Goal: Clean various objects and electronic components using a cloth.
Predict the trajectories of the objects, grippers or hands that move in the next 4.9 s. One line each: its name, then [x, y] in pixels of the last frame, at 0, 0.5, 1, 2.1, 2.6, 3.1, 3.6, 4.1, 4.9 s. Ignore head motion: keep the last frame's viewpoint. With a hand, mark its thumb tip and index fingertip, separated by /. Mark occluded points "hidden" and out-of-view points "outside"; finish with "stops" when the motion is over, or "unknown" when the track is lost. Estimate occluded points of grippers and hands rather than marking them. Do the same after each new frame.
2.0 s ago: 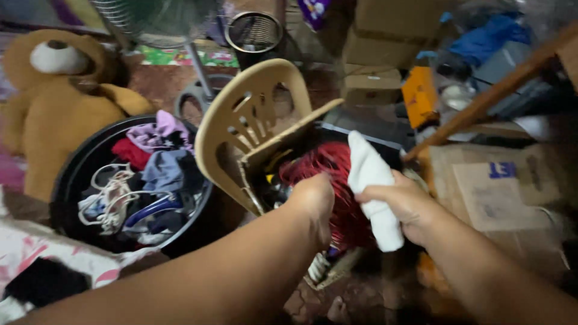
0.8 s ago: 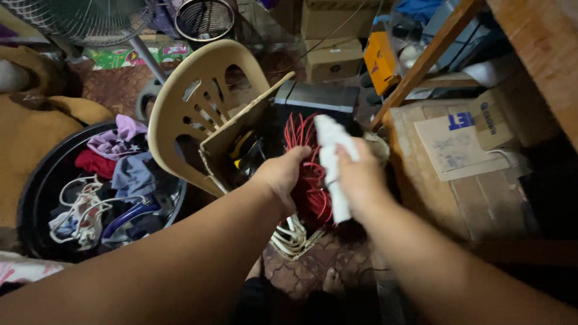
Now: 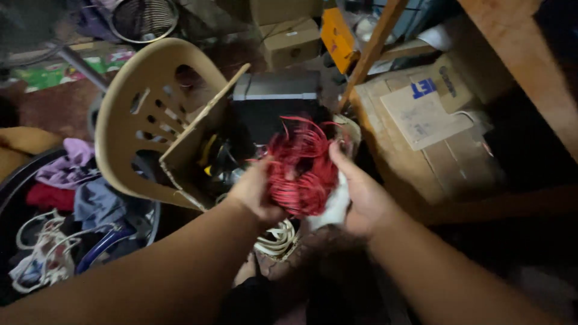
white cloth: [334, 204] [344, 153] [298, 172] [287, 176] [303, 214] [317, 181] [256, 198] [248, 158] [289, 191]
red and black wire bundle: [300, 172] [310, 154] [270, 193] hidden [267, 216] stops
coiled white cable: [275, 238] [275, 238] [275, 238] [258, 179] [249, 186] [244, 185] stops
left hand: [269, 153]/[279, 155] [276, 162]/[306, 169] [275, 175]/[286, 187] [301, 185]/[284, 172] [277, 228]/[262, 208] [267, 243]/[267, 224] [271, 249]/[271, 230] [272, 251]/[268, 232] [271, 215]/[269, 213]
right hand: [340, 143]/[304, 149] [334, 127]/[333, 122] [290, 174]/[314, 144] [277, 166]/[300, 152] [304, 192]/[300, 192] [331, 147]/[321, 154] [296, 210]/[271, 207] [286, 170]/[268, 153] [319, 200]/[302, 191]

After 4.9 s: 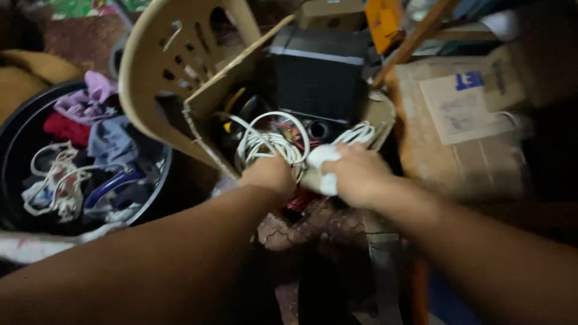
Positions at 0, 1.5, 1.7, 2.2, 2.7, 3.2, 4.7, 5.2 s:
white cloth: [321, 167] [318, 175] [304, 181] [222, 220] [222, 220] [222, 220] [291, 129] [283, 133]
yellow and black pliers: [232, 110] [273, 46] [326, 117] [300, 157] [294, 162] [244, 163] [267, 163] [266, 166]
left hand: [286, 189]/[283, 188] [297, 92]/[304, 74] [325, 183]/[341, 167] [296, 255]/[323, 241] [264, 145]/[270, 158] [261, 157]/[287, 139] [290, 156]/[311, 155] [271, 153]/[279, 153]
right hand: [340, 184]/[322, 171] [334, 181]/[322, 182] [366, 106]/[327, 132] [349, 117]/[281, 158] [328, 132]/[276, 135] [306, 155]/[311, 129] [310, 147]/[320, 127] [303, 147]/[311, 123]

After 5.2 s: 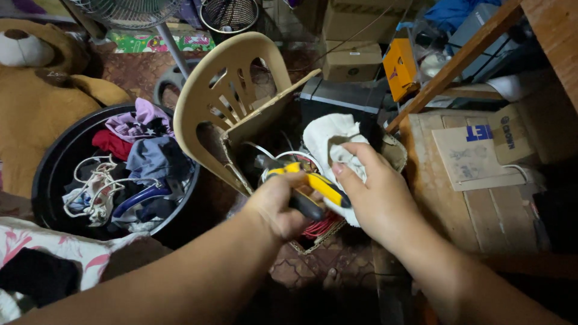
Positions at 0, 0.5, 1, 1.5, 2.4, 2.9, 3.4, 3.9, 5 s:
white cloth: [334, 149] [368, 187] [380, 187] [396, 159] [389, 231] [422, 151] [376, 166] [408, 152] [408, 152]
red and black wire bundle: [321, 224] [321, 224] [321, 224] [321, 224] [321, 224] [321, 224] [321, 224] [321, 224] [347, 173]
yellow and black pliers: [303, 182] [288, 179] [268, 141] [265, 147] stops
left hand: [303, 173]/[310, 174] [284, 156]/[293, 160] [255, 125]/[262, 128] [305, 166]/[300, 175] [331, 244]/[326, 238] [357, 241]/[351, 217] [349, 229]/[350, 220] [348, 208]/[332, 205] [287, 189]/[291, 190]
right hand: [338, 166]/[345, 148] [365, 187]/[366, 175] [377, 194]/[380, 181] [382, 174]/[390, 153] [375, 243]/[363, 236] [429, 144]/[422, 133] [364, 187]/[351, 181] [367, 190]/[359, 174] [361, 167]/[352, 162]

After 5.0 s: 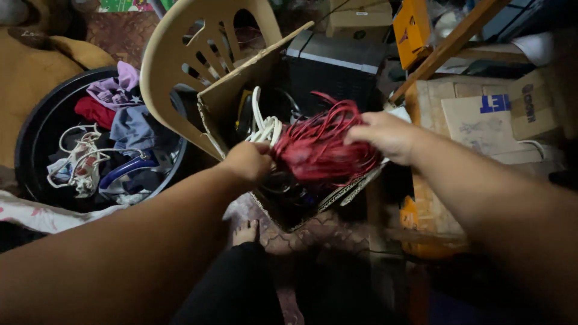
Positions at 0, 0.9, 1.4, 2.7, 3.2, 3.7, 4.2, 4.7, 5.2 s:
red and black wire bundle: [325, 144] [294, 167] [300, 145] [333, 135] [321, 153] [320, 127] [331, 109] [267, 44] [269, 39]
coiled white cable: [264, 131] [267, 153] [271, 185] stops
left hand: [268, 162]/[273, 163] [282, 149]/[290, 150] [290, 147]/[298, 131] [349, 82]/[365, 104] [338, 100]/[326, 104] [347, 81]/[327, 92] [374, 68]/[377, 100] outside/[292, 19] outside/[282, 4]
right hand: [348, 139]/[339, 134] [372, 138]/[363, 118] [313, 126]/[297, 106] [356, 181]/[361, 137] [381, 161]/[396, 130] [344, 116]/[323, 90] [347, 45]/[325, 54] [404, 31]/[371, 62] [397, 53]/[391, 12]

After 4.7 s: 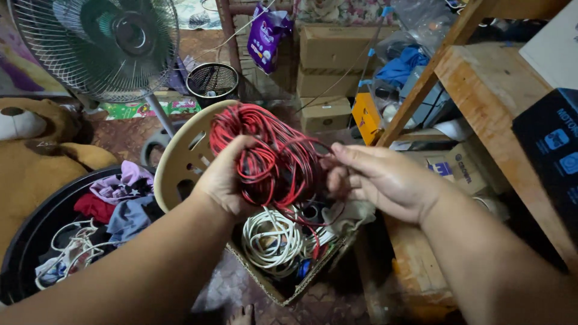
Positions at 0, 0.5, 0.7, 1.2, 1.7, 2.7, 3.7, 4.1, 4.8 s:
red and black wire bundle: [266, 155] [267, 151] [274, 158] [279, 169] [275, 160] [304, 195] [272, 152] [237, 169] [246, 247]
coiled white cable: [273, 240] [273, 240] [273, 240] [273, 240] [273, 240] [273, 240] [273, 240] [273, 240] [272, 212]
left hand: [258, 138]/[280, 143] [261, 132]/[274, 137] [273, 143]/[289, 151] [246, 143]/[269, 140] [271, 145]/[285, 149] [300, 185]/[313, 190] [287, 144]/[294, 146] [248, 163]/[253, 166] [260, 244]/[261, 238]
right hand: [344, 149]/[331, 164] [341, 162]/[336, 138] [327, 152]/[328, 151] [273, 211]/[280, 208] [348, 170]/[342, 170] [327, 147]/[323, 147] [281, 102]/[246, 145] [293, 213]/[288, 218] [290, 265]/[285, 261]

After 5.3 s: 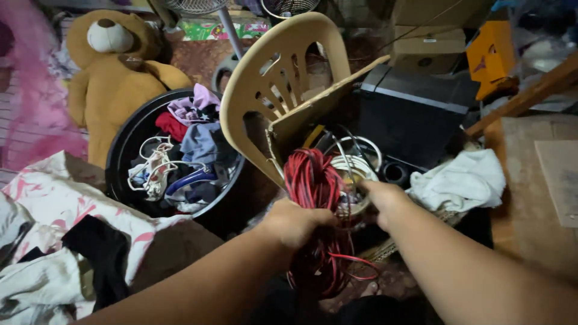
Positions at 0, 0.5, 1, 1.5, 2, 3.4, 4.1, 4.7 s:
white cloth: [459, 183] [459, 183] [459, 183] [446, 184] [451, 186] [487, 52] [367, 164] [385, 96]
red and black wire bundle: [318, 217] [295, 187] [325, 202] [327, 199] [394, 218] [359, 215] stops
coiled white cable: [354, 176] [333, 140] [367, 165] stops
black power inverter with yellow stripes: [414, 116] [414, 116] [414, 116] [414, 116] [414, 116] [417, 122] [378, 125] [380, 140]
left hand: [336, 222]/[330, 219] [313, 186]/[303, 193] [342, 200]/[335, 205] [345, 197]/[336, 204] [388, 244]/[365, 182] [380, 144]/[390, 106] [337, 165]/[328, 141] [350, 174]/[358, 135]
right hand: [358, 179]/[347, 186] [327, 120]/[324, 114] [410, 144]/[403, 147] [453, 181]/[475, 164] [444, 196]/[449, 174] [496, 58]/[501, 37] [377, 196]/[358, 162] [397, 127]/[379, 108]

